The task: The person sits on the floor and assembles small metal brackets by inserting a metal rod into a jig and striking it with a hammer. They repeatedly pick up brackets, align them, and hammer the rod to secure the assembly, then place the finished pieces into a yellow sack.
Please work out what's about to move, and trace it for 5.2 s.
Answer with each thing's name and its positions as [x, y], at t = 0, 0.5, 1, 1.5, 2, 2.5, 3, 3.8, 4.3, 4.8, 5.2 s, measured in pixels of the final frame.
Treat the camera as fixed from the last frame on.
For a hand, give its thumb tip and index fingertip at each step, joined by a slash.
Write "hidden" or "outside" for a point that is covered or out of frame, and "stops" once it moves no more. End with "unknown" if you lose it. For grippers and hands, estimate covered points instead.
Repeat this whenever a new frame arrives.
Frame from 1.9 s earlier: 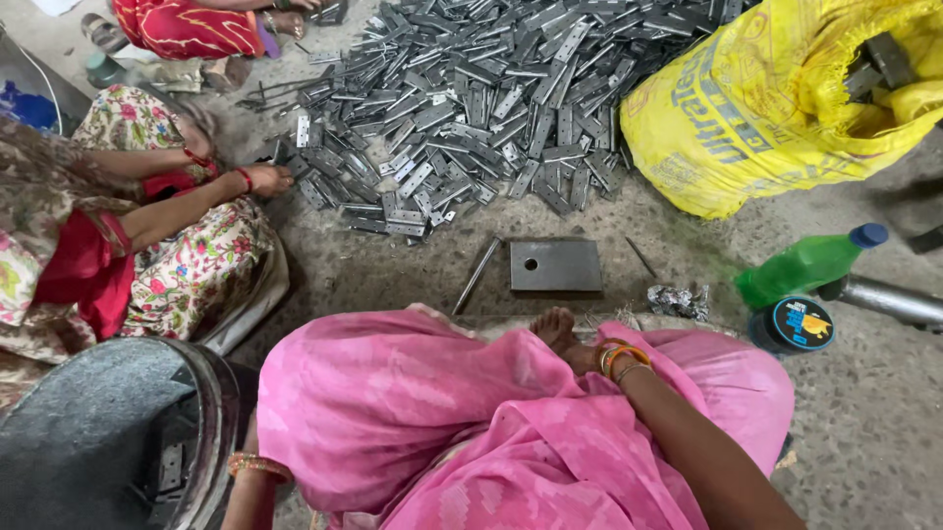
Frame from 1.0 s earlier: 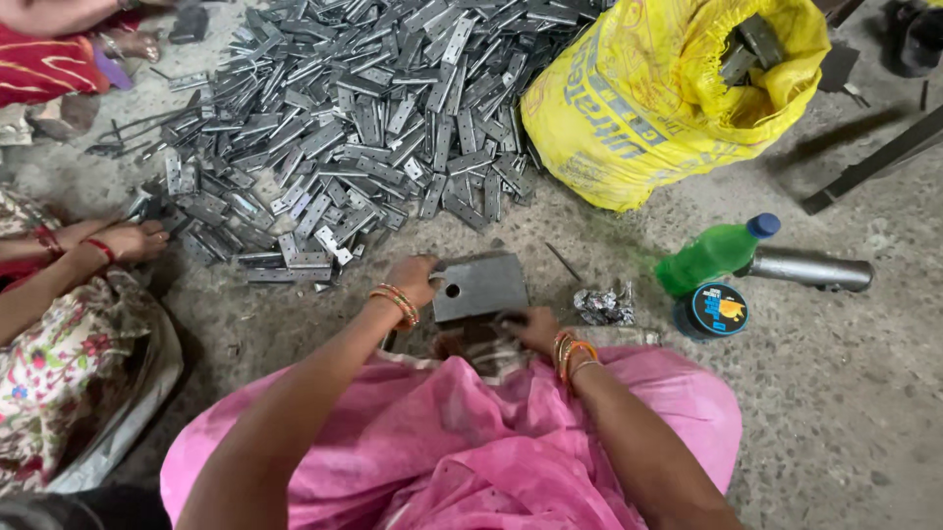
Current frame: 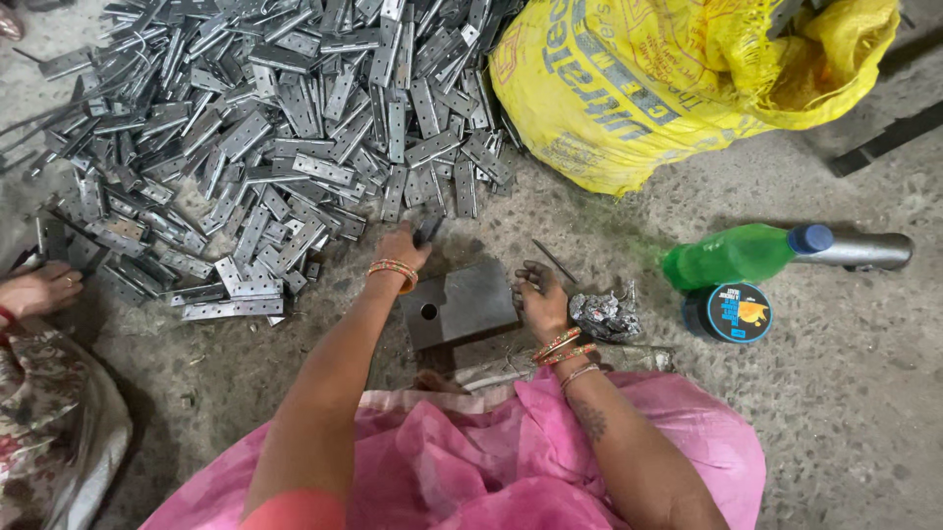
long steel bolt hammer: [365, 342] [365, 342] [365, 342] [365, 342] [375, 316] [352, 297] [392, 276] [460, 305] [456, 314] [441, 306] [375, 304]
steel hinge bracket: [427, 230] [389, 212] [483, 289] [506, 286] [531, 271] [491, 283] [489, 293] [495, 291] [505, 290] [511, 295] [570, 251]
left hand: [435, 242]/[408, 219] [408, 228]/[396, 217] [481, 292]/[471, 280] [511, 290]/[489, 276] [362, 350]/[354, 346] [338, 321]/[323, 318] [399, 293]/[398, 291] [435, 328]/[421, 320] [428, 332]/[410, 328] [421, 325]/[404, 322] [367, 328]/[352, 330]
right hand: [516, 270]/[520, 251] [508, 264]/[511, 246] [485, 264]/[480, 270] [495, 264]/[489, 263] [505, 281]/[535, 249] [484, 298]/[491, 260] [488, 292]/[508, 283] [497, 305]/[519, 287] [499, 298]/[521, 278] [507, 306]/[523, 293] [551, 248]/[560, 233]

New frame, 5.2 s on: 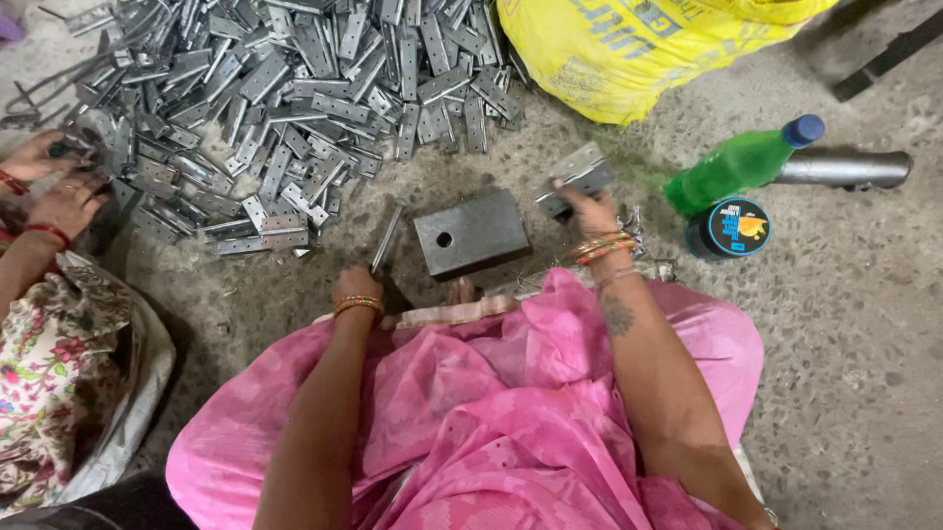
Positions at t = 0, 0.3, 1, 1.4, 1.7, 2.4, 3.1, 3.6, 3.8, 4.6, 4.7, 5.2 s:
long steel bolt hammer: [387, 238] [404, 233] [386, 269] stops
steel hinge bracket: [573, 180] [663, 176] [629, 170] [606, 180] [600, 174] [592, 172] [581, 177] [536, 195] [545, 189] [545, 190] [542, 193] [590, 174]
steel hinge bracket: hidden hidden [459, 129] [452, 168] [404, 150] [425, 223] [431, 225] [500, 190] [514, 198] [503, 214] [501, 215] [434, 211]
left hand: [380, 270]/[366, 274] [405, 255]/[389, 245] [471, 149]/[445, 126] [452, 174]/[440, 156] [410, 161]/[391, 150] [430, 234]/[413, 230] [439, 241]/[419, 229] [509, 204]/[484, 207] [523, 219]/[490, 212] [486, 221]/[492, 218] [487, 221]/[493, 215] [441, 208]/[428, 221]
right hand: [554, 176]/[564, 163] [653, 166]/[663, 158] [617, 164]/[615, 149] [594, 174]/[589, 167] [586, 172]/[583, 163] [580, 167]/[578, 159] [568, 172]/[566, 165] [509, 200]/[516, 201] [515, 201]/[517, 192] [522, 216]/[521, 198] [518, 218]/[518, 198] [577, 167]/[583, 162]

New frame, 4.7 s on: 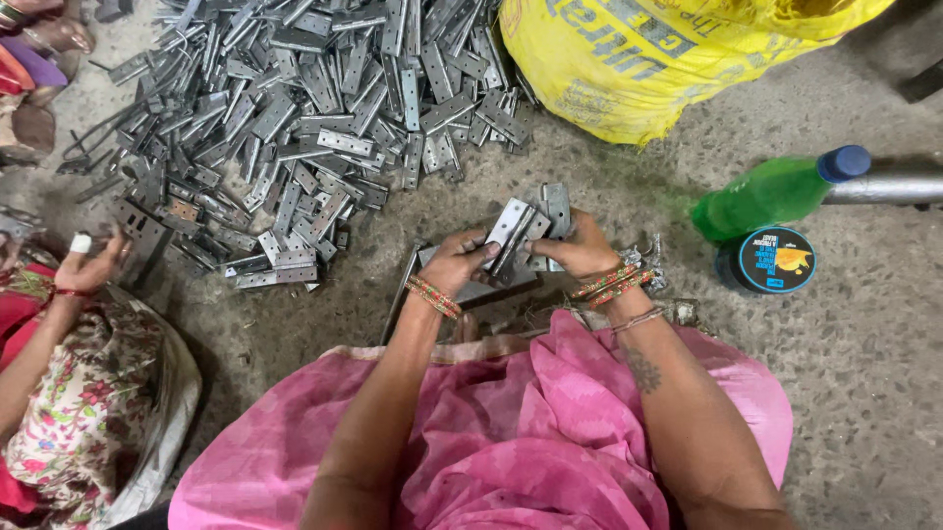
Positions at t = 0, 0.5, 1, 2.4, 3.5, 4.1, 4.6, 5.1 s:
steel hinge bracket: [554, 216] [608, 194] [601, 200] [756, 216] [599, 187] [579, 191] [561, 205] [567, 197]
steel hinge bracket: [513, 240] [449, 233] [472, 236] hidden hidden hidden hidden hidden
steel hinge bracket: hidden hidden hidden [497, 128] [424, 187] [454, 210] [495, 185] [532, 212]
left hand: [498, 245]/[506, 238] [456, 230]/[444, 242] [467, 240]/[465, 249] [491, 148]/[502, 118] [427, 207]/[410, 187] [458, 242]/[438, 220] [495, 213]/[480, 201] [529, 232]/[510, 228]
right hand: [529, 244]/[530, 222] [593, 187]/[600, 180] [587, 196]/[596, 183] [759, 193]/[775, 183] [592, 171]/[597, 167] [567, 175]/[562, 166] [547, 183]/[543, 185] [540, 196]/[549, 188]

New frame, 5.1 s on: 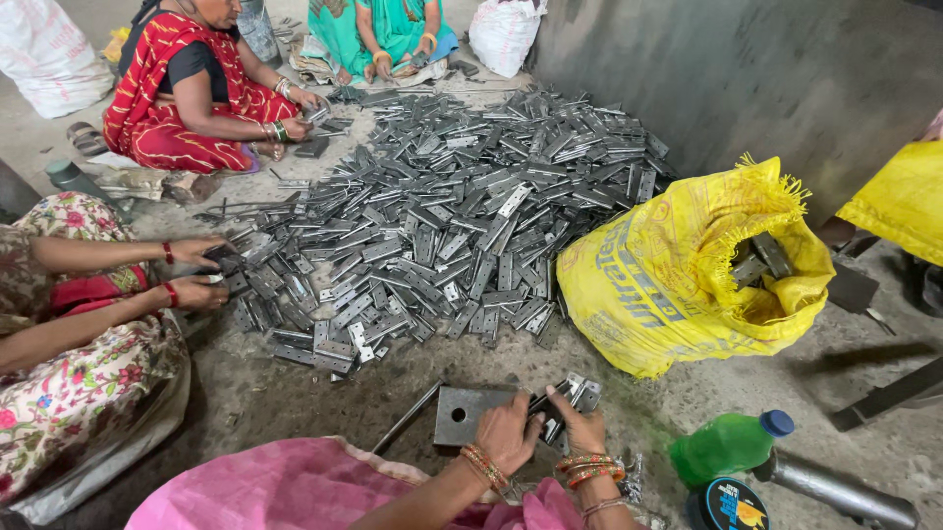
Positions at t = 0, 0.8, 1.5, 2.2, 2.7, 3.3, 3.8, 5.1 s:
long steel bolt hammer: [407, 418] [407, 418] [407, 418] [407, 418] [422, 421] [420, 404] [506, 393] [435, 397]
steel hinge bracket: [572, 403] [573, 410] [570, 415] [608, 416] [544, 407] [521, 423] [523, 422] [552, 432]
left hand: [538, 415]/[523, 406] [526, 422]/[525, 412] [526, 400]/[527, 401] [533, 432]/[531, 414] [389, 451]/[386, 445] [389, 431]/[385, 417] [473, 436]/[476, 417] [424, 417]/[424, 422]
right hand: [551, 392]/[558, 391] [549, 406]/[554, 400] [556, 408]/[558, 396] [609, 398]/[602, 394] [531, 395]/[542, 379] [502, 417]/[510, 404] [502, 415]/[508, 399] [552, 415]/[548, 417]

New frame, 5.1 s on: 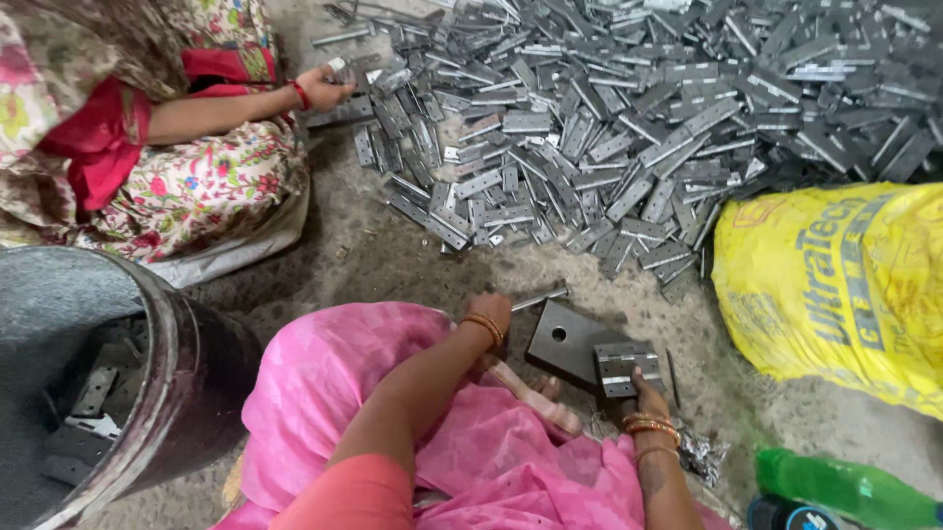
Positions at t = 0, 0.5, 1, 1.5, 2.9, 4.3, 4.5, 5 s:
long steel bolt hammer: [536, 299] [519, 314] stops
steel hinge bracket: [628, 368] [655, 363] [623, 365] [539, 326] hidden hidden hidden hidden
steel hinge bracket: hidden hidden hidden hidden hidden [598, 272] [558, 335] [626, 368]
left hand: [508, 306]/[504, 309] [623, 384]/[630, 362] [620, 405]/[624, 390] [534, 367]/[542, 336] [571, 312]/[575, 309] [589, 292]/[581, 274] [544, 352]/[545, 331] [614, 371]/[607, 363]
right hand: [637, 355]/[628, 352] [661, 365]/[658, 346] [624, 380]/[618, 352] [593, 362]/[590, 295] [556, 420]/[553, 402] [629, 363]/[632, 352] [612, 362]/[615, 352] [632, 361]/[633, 358]

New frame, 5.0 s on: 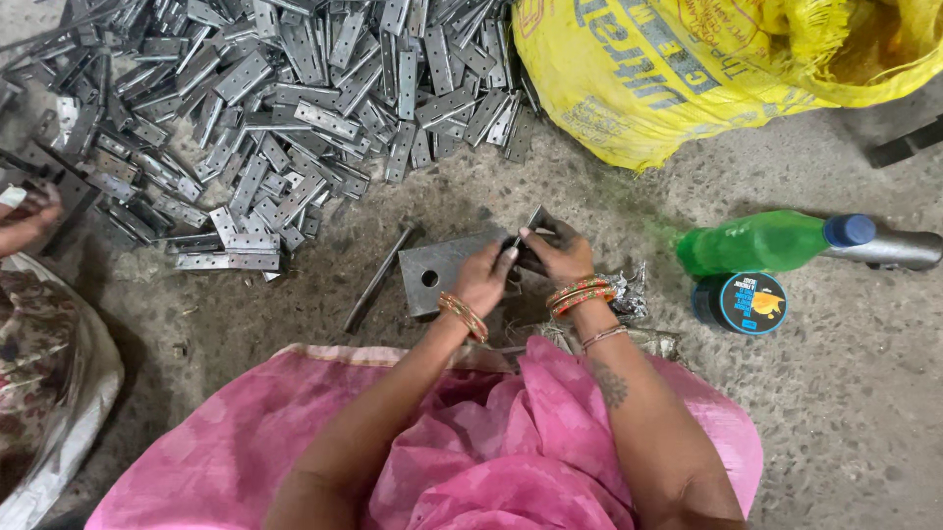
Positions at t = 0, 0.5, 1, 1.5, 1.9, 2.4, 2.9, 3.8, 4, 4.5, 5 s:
steel hinge bracket: [528, 240] [518, 237] [496, 239] [466, 251] [519, 242] [511, 240] [559, 227] [574, 228] stops
steel hinge bracket: hidden hidden hidden hidden hidden hidden [432, 145] [455, 200] [410, 163] [478, 281] [470, 277]
left hand: [515, 253]/[509, 247] [503, 250]/[504, 245] [492, 250]/[495, 251] [463, 278]/[446, 267] [516, 267]/[499, 260] [496, 254]/[505, 251] [460, 164]/[441, 146] [461, 216]/[459, 196] [411, 196]/[403, 167] [443, 305]/[441, 269] [515, 291]/[523, 275]
right hand: [526, 231]/[531, 223] [524, 232]/[528, 215] [528, 230]/[530, 226] [521, 237]/[525, 231] [519, 237]/[519, 247] [530, 228]/[524, 217] [553, 222]/[567, 207] [562, 220]/[572, 195] stops

